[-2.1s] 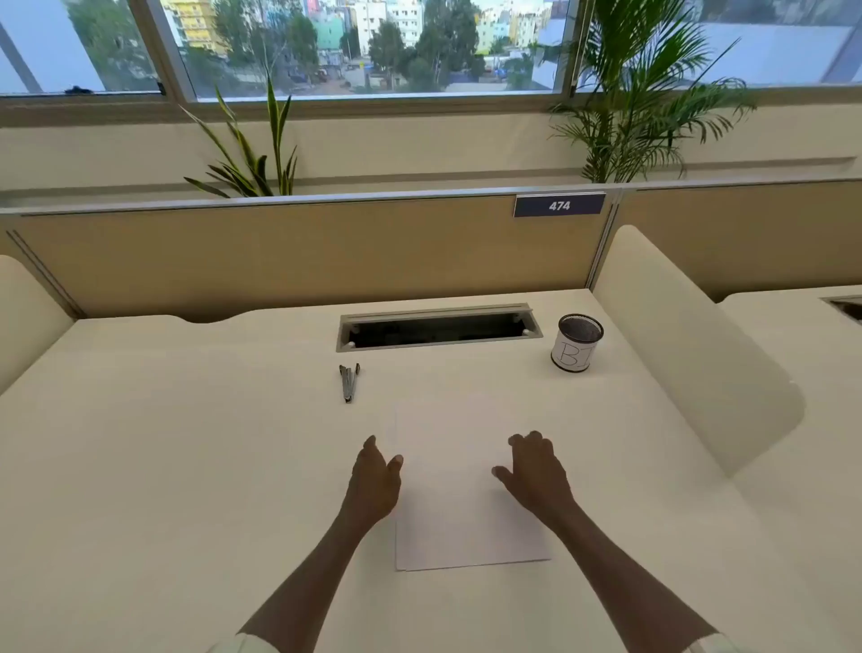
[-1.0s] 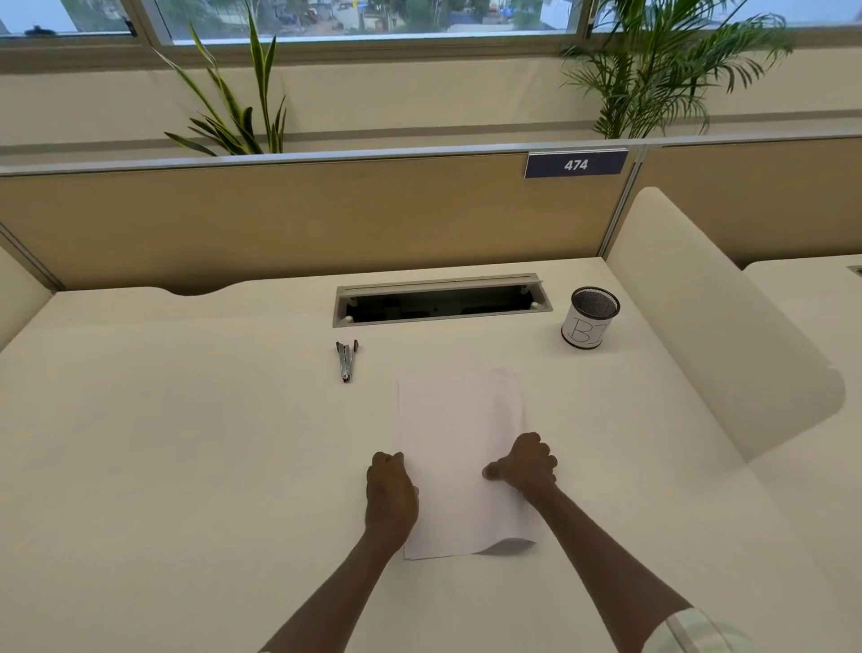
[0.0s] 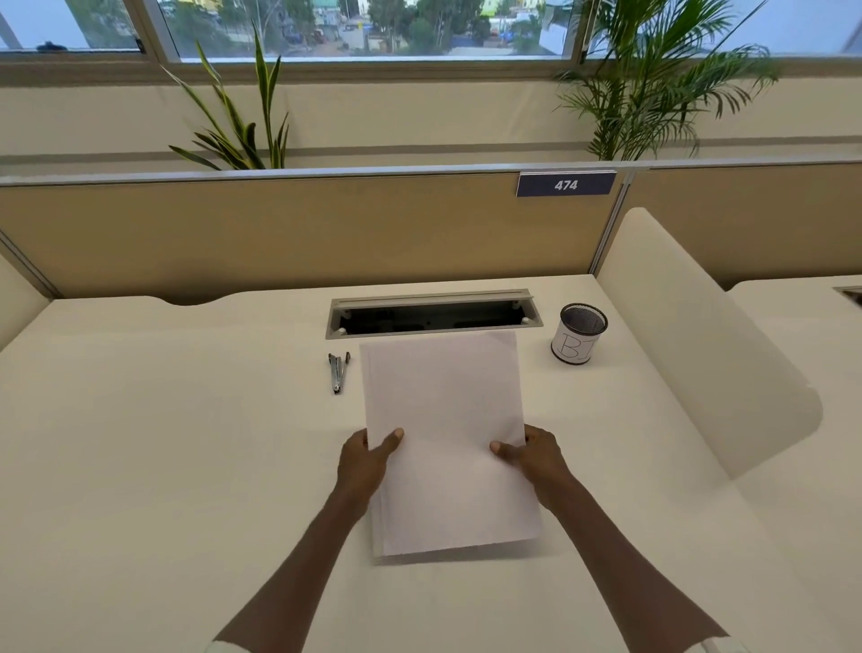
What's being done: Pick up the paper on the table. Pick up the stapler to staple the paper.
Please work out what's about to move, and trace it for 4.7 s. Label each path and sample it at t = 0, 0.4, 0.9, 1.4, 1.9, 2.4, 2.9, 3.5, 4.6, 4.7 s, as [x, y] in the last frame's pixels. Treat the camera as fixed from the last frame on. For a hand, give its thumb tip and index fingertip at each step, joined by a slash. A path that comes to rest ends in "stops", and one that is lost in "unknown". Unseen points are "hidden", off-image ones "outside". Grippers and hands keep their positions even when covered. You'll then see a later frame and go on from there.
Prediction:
stack of white paper sheets: [448, 442] [461, 397] [455, 382] [455, 378] [458, 375] [458, 382] [453, 392] [450, 382] [402, 380] [392, 382]
left hand: [404, 431]/[389, 432] [411, 397]/[405, 391] [415, 392]/[401, 381] [416, 389]/[407, 377] [410, 389]/[406, 370] [408, 401]/[403, 384] [405, 416]/[400, 400] [402, 409]/[396, 395] [401, 282]/[395, 258] [400, 284]/[396, 268]
right hand: [492, 453]/[494, 442] [501, 417]/[506, 407] [492, 401]/[501, 383] [486, 392]/[498, 375] [490, 390]/[499, 371] [492, 394]/[499, 376] [485, 406]/[490, 390] [511, 352]/[505, 346] [431, 325]/[428, 337] [422, 325]/[418, 335]

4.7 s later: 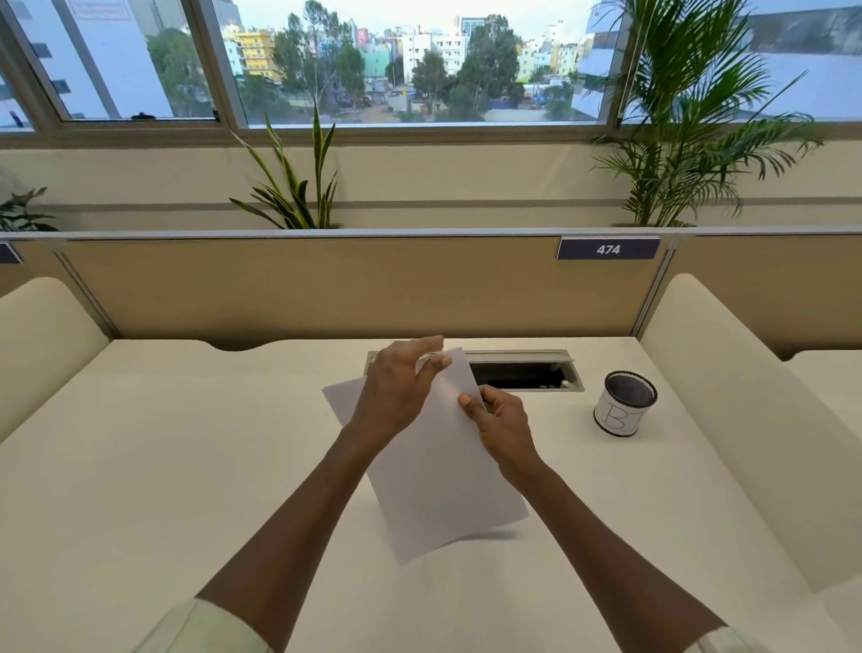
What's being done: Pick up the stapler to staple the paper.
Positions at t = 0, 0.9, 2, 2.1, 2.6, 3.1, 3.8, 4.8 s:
stack of white paper sheets: [432, 455] [382, 483] [358, 484] [358, 483] [371, 478] [377, 482] [388, 472] [379, 453]
small silver and black stapler: [370, 427] [370, 427] [376, 399] [380, 385] [410, 364] [415, 386] [416, 378] [403, 376]
left hand: [445, 354]/[440, 336] [335, 418]/[341, 409] [321, 414]/[324, 408] [326, 411]/[328, 404] [347, 383]/[348, 380] [369, 377]/[370, 371] [380, 372]/[384, 357] [372, 362]/[373, 354]
right hand: [463, 393]/[459, 403] [413, 414]/[415, 419] [367, 407]/[374, 397] [374, 391]/[375, 381] [406, 359]/[406, 359] [397, 407]/[397, 372] [401, 389]/[398, 362] [392, 391]/[393, 357]

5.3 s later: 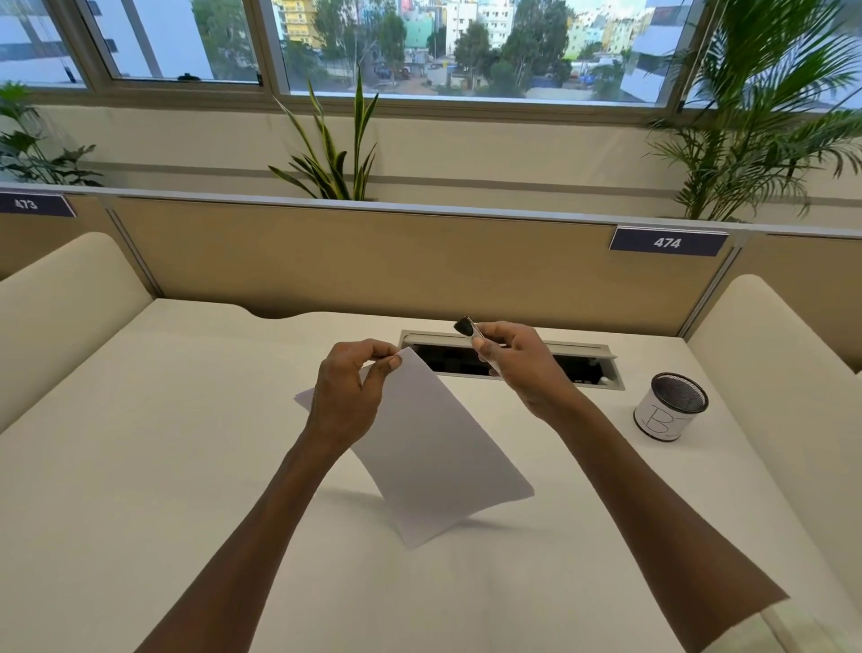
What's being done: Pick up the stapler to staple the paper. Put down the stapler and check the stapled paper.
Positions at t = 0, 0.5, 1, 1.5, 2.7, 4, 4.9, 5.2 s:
stack of white paper sheets: [416, 448] [401, 451] [387, 450] [390, 449] [487, 400] [563, 405] [608, 355] [626, 348]
small silver and black stapler: [474, 335] [433, 386] [408, 402] [405, 408] stops
left hand: [389, 356]/[394, 353] [378, 384]/[387, 376] [371, 380]/[382, 376] [379, 377]/[383, 372] [377, 328]/[375, 307] [499, 319]/[434, 269] [506, 256]/[548, 251] [515, 234]/[556, 231]
right hand: [474, 337]/[464, 338] [431, 384]/[440, 390] [402, 406]/[417, 403] [396, 368]/[416, 390] [573, 300]/[564, 283] [679, 286]/[640, 306] [739, 241]/[748, 229] [751, 259]/[747, 241]

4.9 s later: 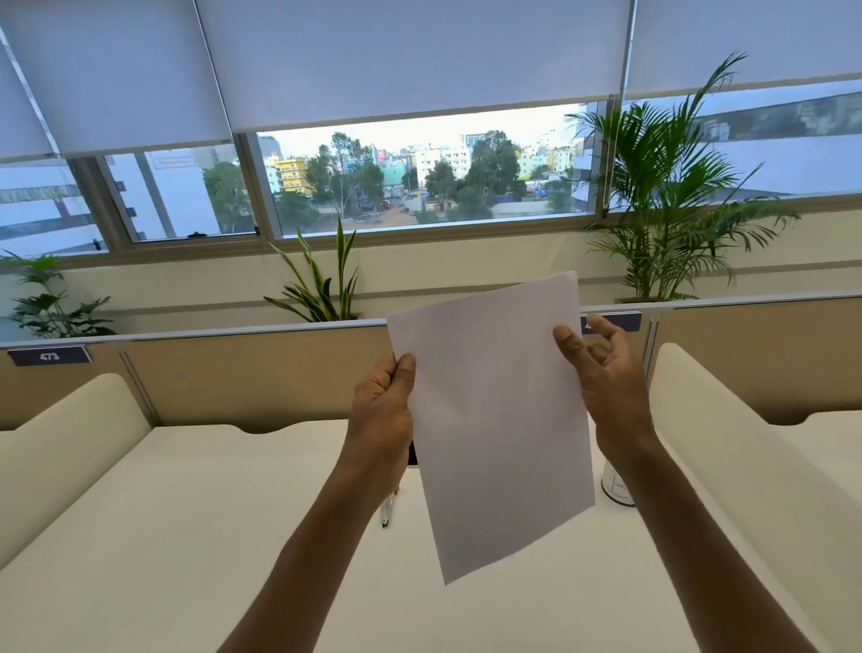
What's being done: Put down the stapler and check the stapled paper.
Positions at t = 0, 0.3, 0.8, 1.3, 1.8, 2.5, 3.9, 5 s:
stack of white paper sheets: [496, 417] [505, 411] [512, 408] [506, 419] [469, 374] [435, 415] [288, 487] [320, 460]
left hand: [408, 356]/[435, 350] [409, 342]/[434, 337] [419, 338]/[442, 330] [422, 342]/[445, 337] [421, 354]/[444, 344] [358, 433]/[355, 442] [225, 508]/[225, 503] [278, 478]/[270, 469]
right hand: [560, 329]/[585, 317] [576, 338]/[580, 326] [586, 338]/[590, 324] [552, 359]/[596, 333] [433, 478]/[474, 428] [497, 429]/[489, 419] [336, 523]/[335, 494] [323, 502]/[347, 485]

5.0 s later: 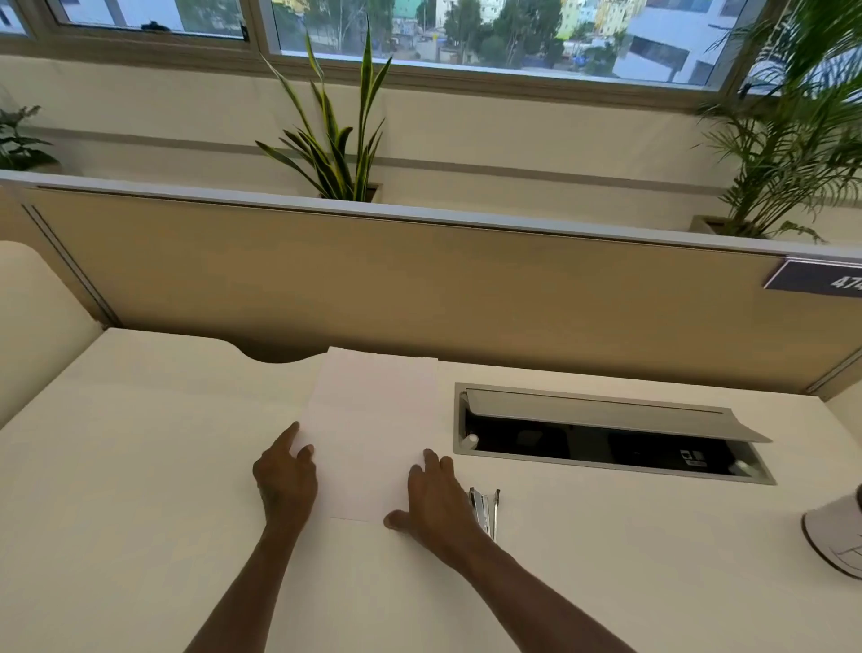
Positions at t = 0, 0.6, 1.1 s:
right hand: [388, 514]/[418, 480] [390, 494]/[420, 455] [390, 496]/[416, 459]

